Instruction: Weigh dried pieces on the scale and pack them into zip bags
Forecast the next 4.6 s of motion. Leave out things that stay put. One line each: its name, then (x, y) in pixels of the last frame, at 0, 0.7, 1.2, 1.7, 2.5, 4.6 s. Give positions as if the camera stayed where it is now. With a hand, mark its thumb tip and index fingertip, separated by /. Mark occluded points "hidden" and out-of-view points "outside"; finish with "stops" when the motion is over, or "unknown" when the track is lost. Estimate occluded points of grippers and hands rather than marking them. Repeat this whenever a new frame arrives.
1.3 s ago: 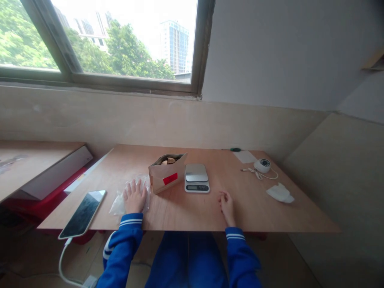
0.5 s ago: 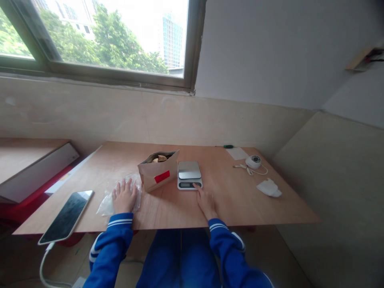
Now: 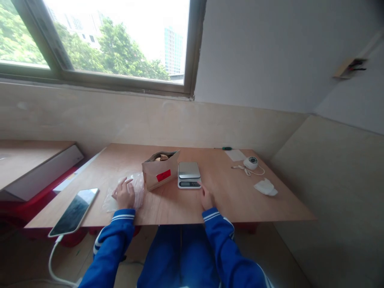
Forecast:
brown paper pouch with red label: (161, 171) (161, 171) (161, 171) (161, 171) (159, 173) (168, 186)
left hand: (130, 185)/(131, 181) (159, 196)/(161, 199) (160, 196)/(162, 198) (159, 195)/(161, 198) (158, 195)/(160, 197) (153, 193)/(152, 191)
right hand: (203, 189)/(199, 183) (214, 187)/(210, 185) (214, 187)/(211, 185) (213, 186)/(210, 186) (163, 152)/(162, 155) (181, 195)/(176, 194)

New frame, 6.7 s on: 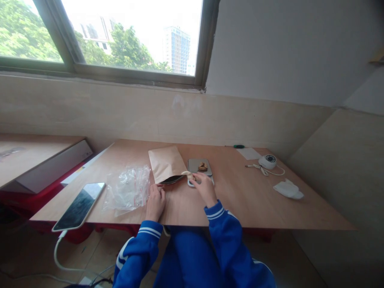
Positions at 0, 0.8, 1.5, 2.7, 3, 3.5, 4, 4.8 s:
large clear plastic bag: (124, 193) (124, 193) (124, 193) (124, 193) (124, 193) (124, 193) (123, 199) (120, 210)
left hand: (162, 189)/(163, 187) (161, 189)/(163, 187) (162, 188)/(163, 187) (162, 189)/(162, 187) (161, 188)/(160, 186) (154, 188)/(149, 182) unknown
right hand: (191, 179)/(190, 174) (205, 171)/(206, 161) (182, 195)/(177, 189) (227, 172)/(223, 169) (227, 175)/(222, 173) (227, 175)/(222, 175) (228, 175)/(223, 175) (189, 194)/(190, 186)

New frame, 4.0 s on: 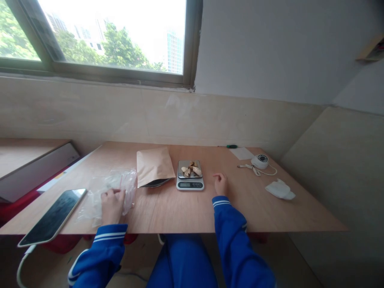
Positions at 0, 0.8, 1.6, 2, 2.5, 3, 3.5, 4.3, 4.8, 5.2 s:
small clear zip bag: hidden (167, 185) (184, 197) (180, 195) (179, 193) (178, 193) (178, 189) (177, 186) (174, 183) (193, 177)
large clear plastic bag: (102, 207) (95, 219) stops
bunch of pale and brown dried slices: (191, 170) (191, 170) (191, 171) (190, 170) (188, 169) (190, 168) (181, 186) (179, 185) (175, 181) (190, 181)
right hand: (218, 177)/(214, 177) (173, 200)/(175, 191) (198, 173)/(199, 168) (194, 175)/(193, 169) (187, 173)/(191, 170) (191, 171)/(193, 167) (195, 169)/(194, 165) (188, 165)/(186, 167) (183, 187)/(186, 177) (203, 179)/(197, 177)

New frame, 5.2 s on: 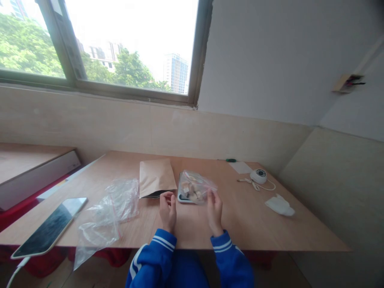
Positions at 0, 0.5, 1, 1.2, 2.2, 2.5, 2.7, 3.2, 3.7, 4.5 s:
small clear zip bag: (196, 188) (189, 205) (191, 207) (192, 207) (194, 207) (195, 207) (193, 208) stops
bunch of pale and brown dried slices: (193, 192) (186, 208) (187, 208) (189, 210) (192, 208) (194, 208) (192, 209) (192, 209) (191, 210) (190, 212)
left hand: (172, 196)/(172, 195) (177, 194)/(179, 197) (176, 194)/(179, 196) (178, 195)/(178, 195) (180, 195)/(180, 195) (183, 196)/(184, 196) (183, 196)/(183, 198) (180, 196)/(180, 197) (183, 197)/(184, 199) (185, 198)/(185, 198)
right hand: (206, 191)/(200, 189) (198, 203)/(195, 198) (207, 199)/(203, 198) (210, 198)/(207, 199) (214, 199)/(211, 200) (213, 199)/(210, 200) (209, 198)/(207, 199) (208, 199)/(207, 199) (205, 199)/(203, 199) (203, 200)/(201, 198)

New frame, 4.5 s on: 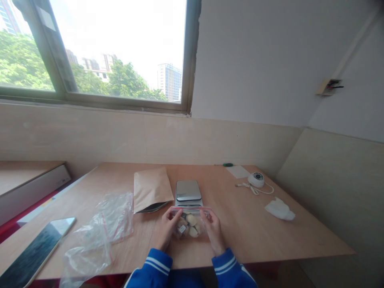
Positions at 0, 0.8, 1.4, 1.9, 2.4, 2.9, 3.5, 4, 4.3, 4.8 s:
small clear zip bag: (190, 222) (190, 222) (188, 221) (186, 221) (186, 224) (188, 228) (187, 224) (233, 220) (228, 217) (218, 195)
bunch of pale and brown dried slices: (189, 226) (190, 224) (184, 223) (183, 223) (183, 225) (187, 231) (185, 227) (230, 220) (225, 218) (217, 195)
left hand: (182, 210)/(182, 210) (183, 211)/(184, 211) (183, 211)/(183, 212) (180, 209)/(179, 212) (179, 211)/(179, 214) (181, 211)/(182, 211) (170, 206)/(175, 209) (177, 208)/(182, 214) (178, 209)/(182, 216) (170, 214)/(172, 209)
right hand: (201, 211)/(199, 209) (201, 210)/(201, 202) (192, 207)/(188, 214) (184, 206)/(183, 211) (186, 209)/(183, 211) (189, 212)/(189, 214) (199, 213)/(196, 217) (232, 202)/(233, 198) (221, 220)/(227, 209) (218, 199)/(221, 190)

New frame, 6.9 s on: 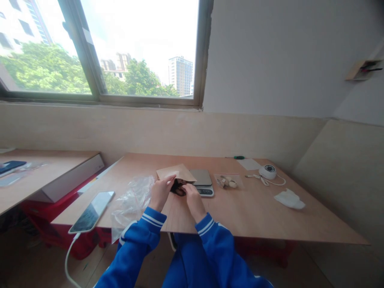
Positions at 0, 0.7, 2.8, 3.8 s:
few brown dried slices: (181, 190) (185, 182) (197, 176) (197, 176)
left hand: (173, 179)/(174, 176) (181, 176)/(182, 173) (174, 182)/(176, 179) (174, 181)/(176, 177)
right hand: (187, 191)/(179, 188) (189, 185)/(182, 182) (179, 193)/(175, 189) (203, 184)/(202, 180)

